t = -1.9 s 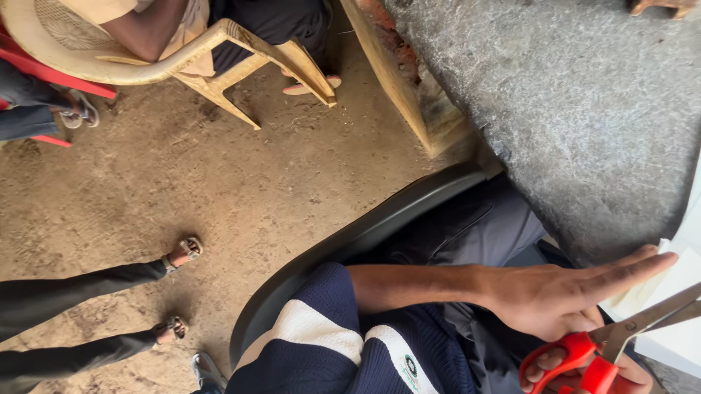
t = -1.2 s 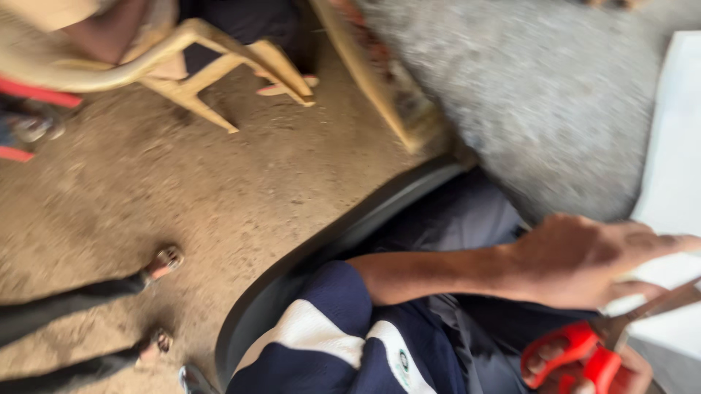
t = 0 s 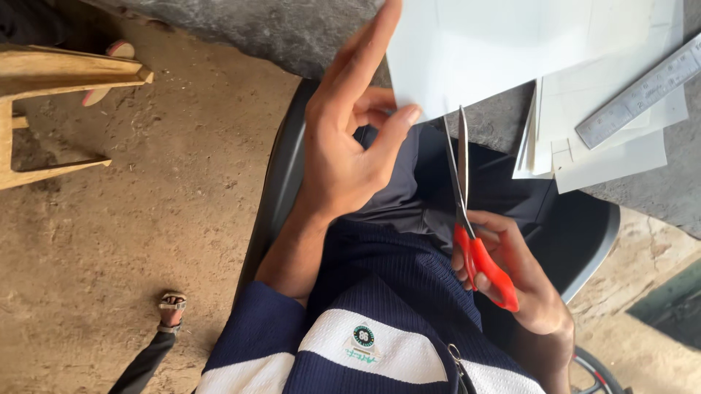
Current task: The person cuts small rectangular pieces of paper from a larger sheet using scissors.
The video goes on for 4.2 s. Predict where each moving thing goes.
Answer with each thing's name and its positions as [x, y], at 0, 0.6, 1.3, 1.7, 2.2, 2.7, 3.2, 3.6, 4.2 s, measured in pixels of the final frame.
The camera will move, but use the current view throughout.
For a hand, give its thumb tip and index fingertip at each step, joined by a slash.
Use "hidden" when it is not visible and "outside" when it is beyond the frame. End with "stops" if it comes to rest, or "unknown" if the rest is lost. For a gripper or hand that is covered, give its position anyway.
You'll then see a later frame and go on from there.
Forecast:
red-handled scissors: [462, 213] [467, 174] [462, 178] stops
white paper sheet with pencil lines: [498, 46] [521, 88] [516, 102] [514, 105] stops
left hand: [412, 110]/[390, 24] [436, 125]/[445, 96] [438, 136]/[434, 82] [422, 143]/[431, 96] [422, 145]/[431, 100] [420, 146]/[430, 101] [424, 143]/[432, 98] [425, 141]/[433, 96] [428, 137]/[434, 95]
right hand: [478, 277]/[470, 216] [469, 252]/[474, 178] [462, 254]/[467, 182] [464, 250]/[467, 178] [462, 249]/[467, 175] [466, 249]/[467, 174] [462, 244]/[465, 173] [464, 244]/[466, 171] [464, 242]/[456, 180]

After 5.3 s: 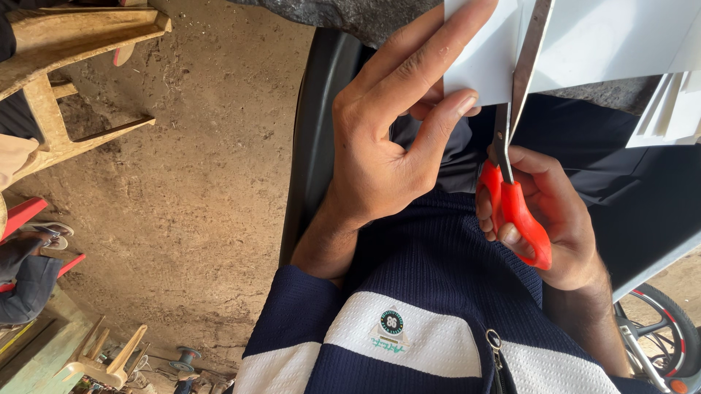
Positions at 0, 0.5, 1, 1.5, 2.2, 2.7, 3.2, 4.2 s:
red-handled scissors: [503, 138] [504, 136] [505, 138] [508, 136] [517, 129] stops
white paper sheet with pencil lines: [580, 39] [576, 42] [574, 46] [581, 41] [602, 47] [598, 50] [591, 53] [600, 49]
left hand: [454, 97]/[453, 42] [454, 98]/[457, 34] [463, 93]/[459, 34] [470, 93]/[468, 28] [480, 110]/[485, 41] [486, 109]/[493, 29] [481, 109]/[491, 25] [486, 111]/[496, 34]
right hand: [501, 232]/[496, 152] [501, 232]/[499, 150] [500, 230]/[498, 151] [501, 229]/[503, 150] [517, 226]/[527, 147] [517, 223]/[524, 137] [509, 220]/[519, 139] [510, 219]/[527, 143]

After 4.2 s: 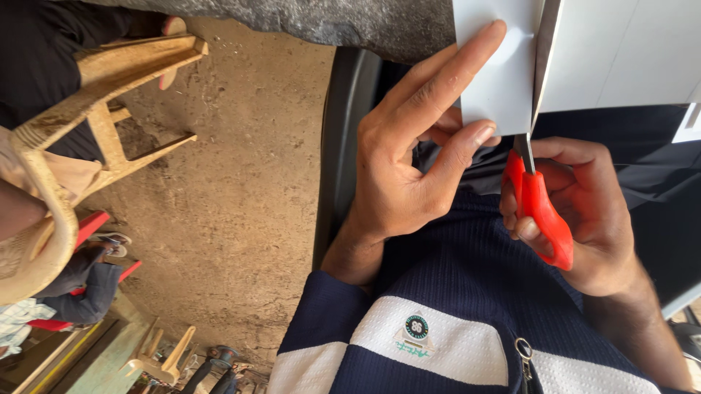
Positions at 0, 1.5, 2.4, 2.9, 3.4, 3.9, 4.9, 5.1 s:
red-handled scissors: [526, 134] [536, 130] [535, 129] [529, 130] [525, 123] [529, 115] [545, 121] [548, 133]
white paper sheet with pencil lines: [592, 55] [590, 64] [593, 65] [598, 61] [672, 22] stops
small white paper rectangle: hidden hidden hidden hidden [505, 84] [504, 94] [548, 77] [631, 75]
left hand: [484, 121]/[482, 50] [487, 130]/[485, 54] [486, 129]/[487, 52] [481, 129]/[481, 51] [473, 138]/[474, 58] [470, 145]/[475, 64] [484, 137]/[489, 53] [524, 134]/[535, 50]
right hand: [520, 225]/[537, 147] [520, 217]/[541, 141] [516, 214]/[539, 142] [509, 208]/[534, 140] [516, 212]/[532, 140] [519, 206]/[540, 129] [535, 229]/[551, 142] [558, 261]/[559, 160]

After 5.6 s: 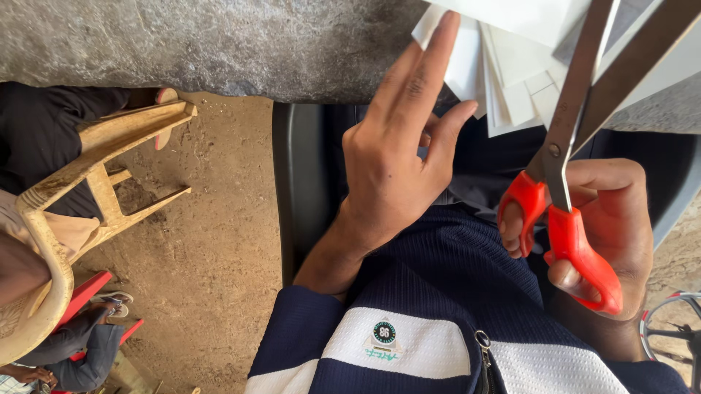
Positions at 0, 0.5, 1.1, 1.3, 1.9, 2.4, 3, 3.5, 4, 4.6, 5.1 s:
red-handled scissors: [554, 153] [566, 129] [536, 135] [517, 153] [449, 183] [439, 176] [437, 142] stops
white paper sheet with pencil lines: [526, 15] [526, 15] [526, 15] outside [412, 17] [452, 22] [475, 41] [467, 52] [470, 59] [468, 68] [465, 70]
small white paper rectangle: [458, 55] [508, 111] stops
left hand: [475, 108]/[448, 37] [453, 105]/[412, 38] [422, 68]/[371, 9] [402, 67]/[349, 17] [344, 89]/[304, 21] [368, 99]/[344, 36] [393, 109]/[349, 56] [395, 108]/[345, 68] [397, 112]/[349, 73] [396, 110]/[356, 70] [401, 103]/[364, 71]
right hand: [557, 276]/[556, 176] [564, 254]/[567, 168] [524, 252]/[533, 170] [512, 263]/[518, 183] [461, 265]/[456, 195] [445, 266]/[439, 168] [435, 234]/[446, 130] [431, 232]/[446, 131] stops

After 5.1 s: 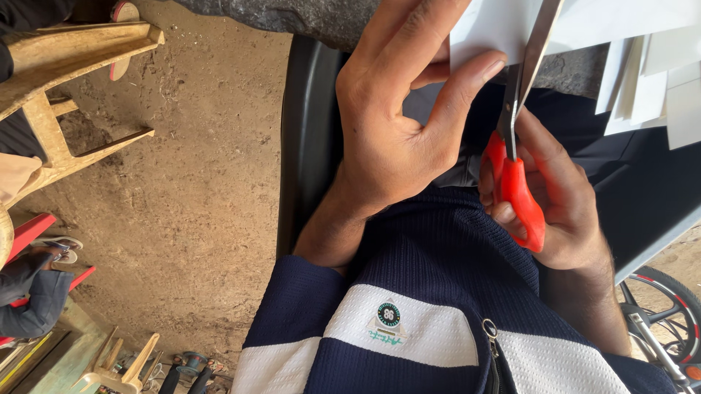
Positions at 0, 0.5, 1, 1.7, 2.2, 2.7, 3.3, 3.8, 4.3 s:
white paper sheet with pencil lines: [580, 22] [576, 18] [582, 19] [609, 3] outside [651, 10] [636, 11] [620, 12] [620, 13]
left hand: [491, 55]/outside [486, 59]/[461, 6] [489, 56]/outside [495, 61]/outside [499, 69]/outside [502, 101]/[493, 12] [498, 100]/[487, 13] [493, 96]/[482, 9] [493, 99]/[486, 7]
right hand: [487, 214]/[510, 101] [490, 213]/[513, 103] [490, 210]/[514, 106] [489, 215]/[516, 116] [496, 221]/[515, 121] [521, 223]/[512, 123] [508, 216]/[513, 124] [503, 215]/[509, 126] [500, 216]/[509, 129]

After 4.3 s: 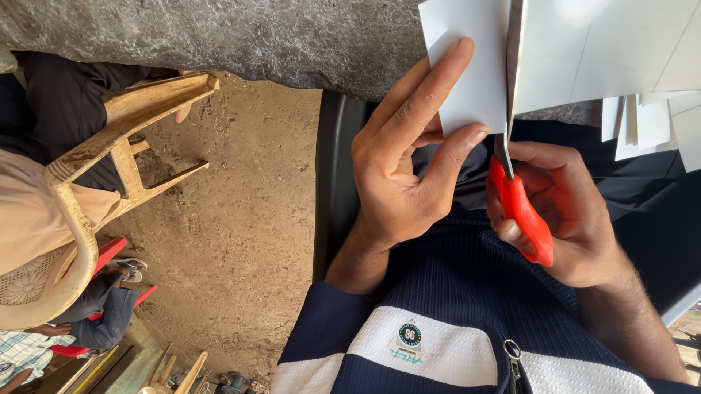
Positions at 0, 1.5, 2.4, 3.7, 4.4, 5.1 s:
red-handled scissors: [505, 138] [521, 129] [519, 127] [510, 121] [676, 142] [640, 146]
white paper sheet with pencil lines: [575, 50] [597, 61] [594, 58] [639, 45] [639, 45] [520, 11]
small white paper rectangle: hidden hidden hidden [461, 71] [542, 103] [542, 103]
left hand: [479, 126]/[455, 56] [492, 140]/[476, 82] [491, 137]/[471, 82] [472, 138]/[450, 66] [570, 158]/[551, 38] [418, 67]/[408, 27]
right hand: [501, 230]/[507, 149] [510, 220]/[526, 136] [506, 218]/[523, 135] [502, 215]/[519, 138] [645, 275]/[660, 178] [613, 269]/[623, 175]

